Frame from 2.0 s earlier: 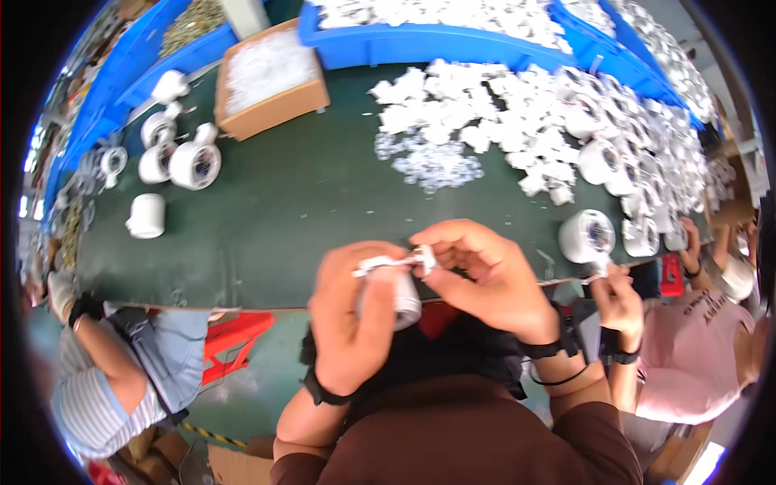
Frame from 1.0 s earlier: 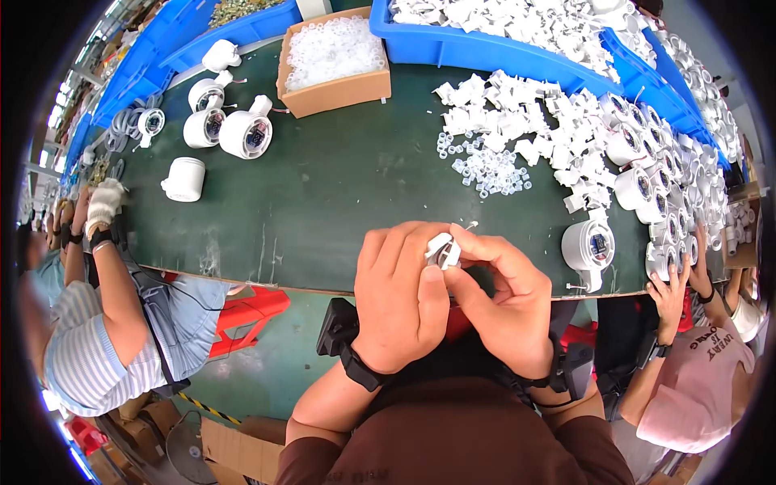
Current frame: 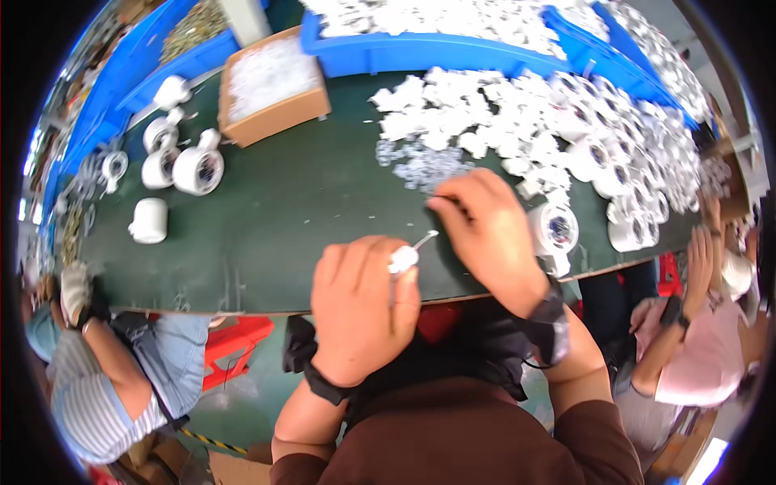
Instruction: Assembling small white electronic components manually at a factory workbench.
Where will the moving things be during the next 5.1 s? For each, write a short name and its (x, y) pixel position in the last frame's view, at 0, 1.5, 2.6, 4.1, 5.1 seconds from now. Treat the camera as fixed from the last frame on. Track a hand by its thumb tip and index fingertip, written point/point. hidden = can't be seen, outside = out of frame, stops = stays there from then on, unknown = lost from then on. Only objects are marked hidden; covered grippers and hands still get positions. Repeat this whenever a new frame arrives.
white cylindrical housing with wire: hidden (386, 295) (205, 176) stops
white cylindrical housing with wire: (553, 229) (553, 229) (553, 229) (385, 307) (351, 279)
small white plastic cover: (404, 258) (397, 276) hidden hidden hidden
left hand: (403, 274)/(398, 248) (397, 284)/(390, 265) (274, 238)/(189, 207) (369, 280)/(385, 260) (367, 296)/(335, 255)
right hand: (439, 204)/(442, 194) (413, 273)/(400, 262) (492, 278)/(532, 235) (410, 282)/(401, 261) (392, 291)/(371, 253)

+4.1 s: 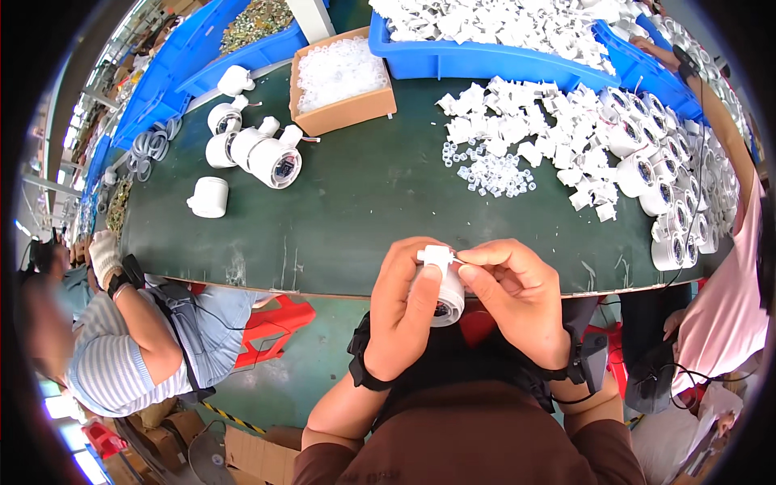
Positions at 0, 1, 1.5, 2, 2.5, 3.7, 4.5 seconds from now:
white cylindrical housing with wire: (441, 295) (411, 265) (307, 216) (264, 206) stops
white cylindrical housing with wire: (635, 176) (635, 176) (635, 176) (644, 173) (597, 224) (457, 276) (454, 286)
left hand: (428, 270)/(444, 254) (423, 287)/(398, 243) (317, 210)/(305, 194) (311, 226)/(290, 191) (446, 297)/(440, 248) (470, 276)/(468, 264) (463, 268)/(463, 263)
right hand: (465, 277)/(460, 255) (447, 284)/(432, 245) (659, 205)/(672, 189) (628, 182)/(656, 163) (579, 260)/(616, 207) (486, 274)/(483, 267) (535, 157)/(537, 141)

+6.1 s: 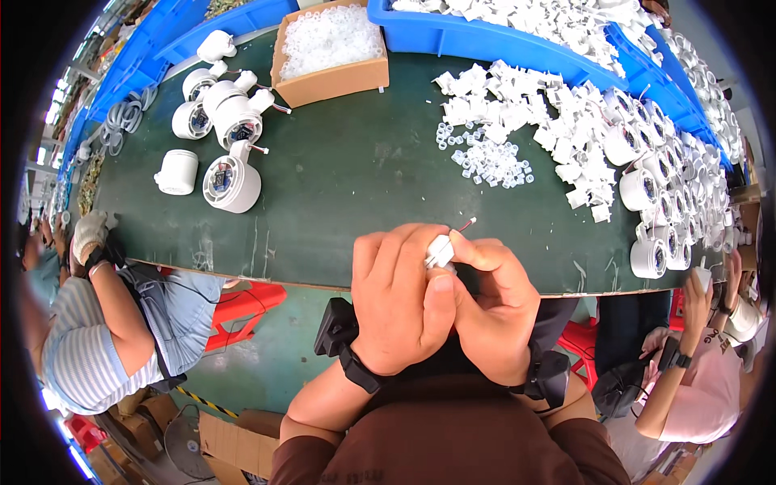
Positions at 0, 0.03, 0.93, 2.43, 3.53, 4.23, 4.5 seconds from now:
white cylindrical housing with wire: (433, 263) (431, 263) (419, 291) (444, 281) (237, 138) (241, 130) (241, 130)
white cylindrical housing with wire: (649, 257) (649, 257) (649, 257) (649, 257) (648, 256) (453, 260) (456, 276)
small white plastic cover: (441, 250) (439, 250) (427, 253) (452, 265) hidden hidden hidden
left hand: (449, 274)/(440, 232) (451, 274)/(440, 232) (425, 265)/(426, 244) (449, 268)/(454, 248) (240, 136)/(220, 107) (475, 278)/(462, 222) (465, 280)/(468, 246)
right hand: (443, 282)/(449, 243) (444, 280)/(451, 242) (452, 269)/(451, 262) (463, 260)/(467, 248) (635, 263)/(670, 248) (469, 310)/(491, 252) (486, 288)/(487, 261)

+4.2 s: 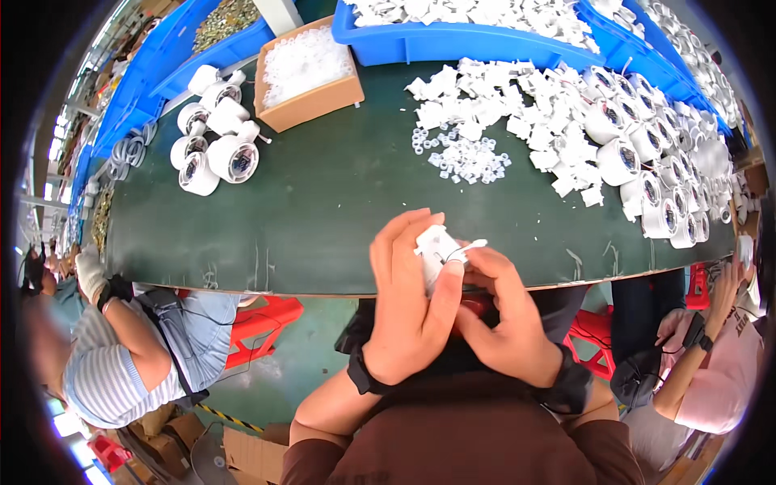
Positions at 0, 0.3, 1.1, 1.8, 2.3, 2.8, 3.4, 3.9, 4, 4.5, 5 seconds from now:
white cylindrical housing with wire: (436, 257) (435, 271) (438, 284) (436, 288) (432, 311) (404, 279) (427, 271) (415, 282) (427, 278) stops
small white plastic cover: hidden hidden hidden (537, 213) (471, 256) (454, 276) (437, 258) (436, 263) (448, 260) (446, 259) (445, 266)
left hand: (456, 272)/(438, 220) (448, 275)/(446, 243) (438, 272)/(438, 262) (444, 279)/(443, 266) (451, 295)/(455, 283) (422, 265)/(425, 242) (437, 277)/(434, 239) (430, 276)/(430, 248) (440, 274)/(441, 247) (440, 275)/(440, 246) (444, 270)/(437, 250)
right hand: (459, 305)/(471, 246) (464, 280)/(460, 255) (536, 229)/(536, 214) (485, 217)/(495, 206) (476, 271)/(472, 237) (456, 298)/(452, 250) (442, 285)/(445, 249) (461, 258)/(456, 256) (492, 213)/(492, 203) (502, 203)/(505, 196) (464, 262)/(450, 247)

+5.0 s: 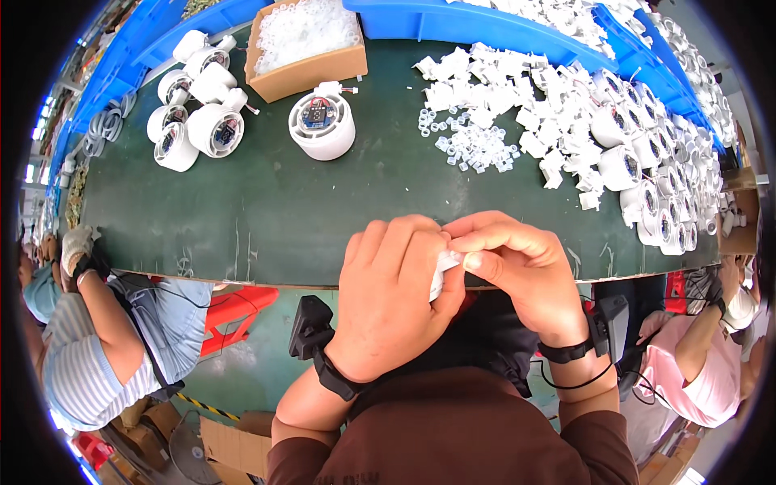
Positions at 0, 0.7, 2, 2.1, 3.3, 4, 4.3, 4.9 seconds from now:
white cylindrical housing with wire: (439, 276) (435, 279) (214, 161) (214, 161) hidden hidden hidden hidden
white cylindrical housing with wire: (620, 167) (620, 167) (446, 253) (441, 254) (435, 274) (440, 290) (441, 291) (434, 249)
small white plastic cover: hidden hidden hidden hidden hidden (510, 223) (469, 238) (456, 255)
left hand: (446, 263)/(443, 241) (445, 262)/(448, 246) (466, 276)/(444, 205) (459, 274)/(440, 206) (449, 258)/(449, 244) (450, 264)/(450, 255) (460, 272)/(464, 256) (432, 259)/(438, 223)
right hand: (470, 256)/(458, 240) (468, 248)/(458, 237) (469, 281)/(469, 240) (469, 286)/(483, 225) (470, 258)/(469, 246) (522, 221)/(518, 197) (471, 257)/(467, 208) (455, 281)/(457, 233)

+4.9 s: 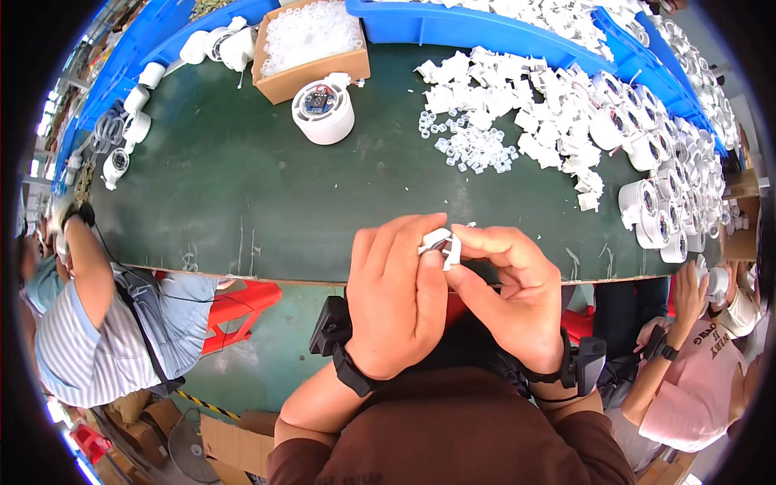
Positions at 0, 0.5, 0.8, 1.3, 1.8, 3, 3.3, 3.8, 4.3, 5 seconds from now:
white cylindrical housing with wire: (432, 247) (437, 250) (439, 259) (420, 272) (444, 267) (441, 275) (444, 275) (442, 276) (228, 115) (228, 115)
white cylindrical housing with wire: (638, 201) (638, 201) (638, 201) (638, 201) (638, 201) (638, 201) (638, 201) (638, 201) (639, 204) (446, 264)
small white plastic cover: (452, 251) (450, 252) (449, 250) (433, 247) (457, 246) (460, 254) (456, 257) (460, 247) hidden hidden
left hand: (429, 255)/(435, 220) (445, 268)/(441, 229) (448, 267)/(443, 235) (441, 265)/(431, 237) (444, 260)/(448, 236) (450, 264)/(453, 244) (450, 265)/(457, 241) (446, 259)/(450, 249) (307, 195)/(247, 156) (451, 291)/(450, 207)
right hand: (451, 277)/(453, 230) (443, 281)/(457, 239) (443, 285)/(459, 243) (452, 270)/(446, 244) (506, 176)/(508, 167) (479, 253)/(473, 244) (469, 246)/(466, 237) (468, 242)/(459, 228) (627, 203)/(659, 192) (489, 277)/(495, 234)

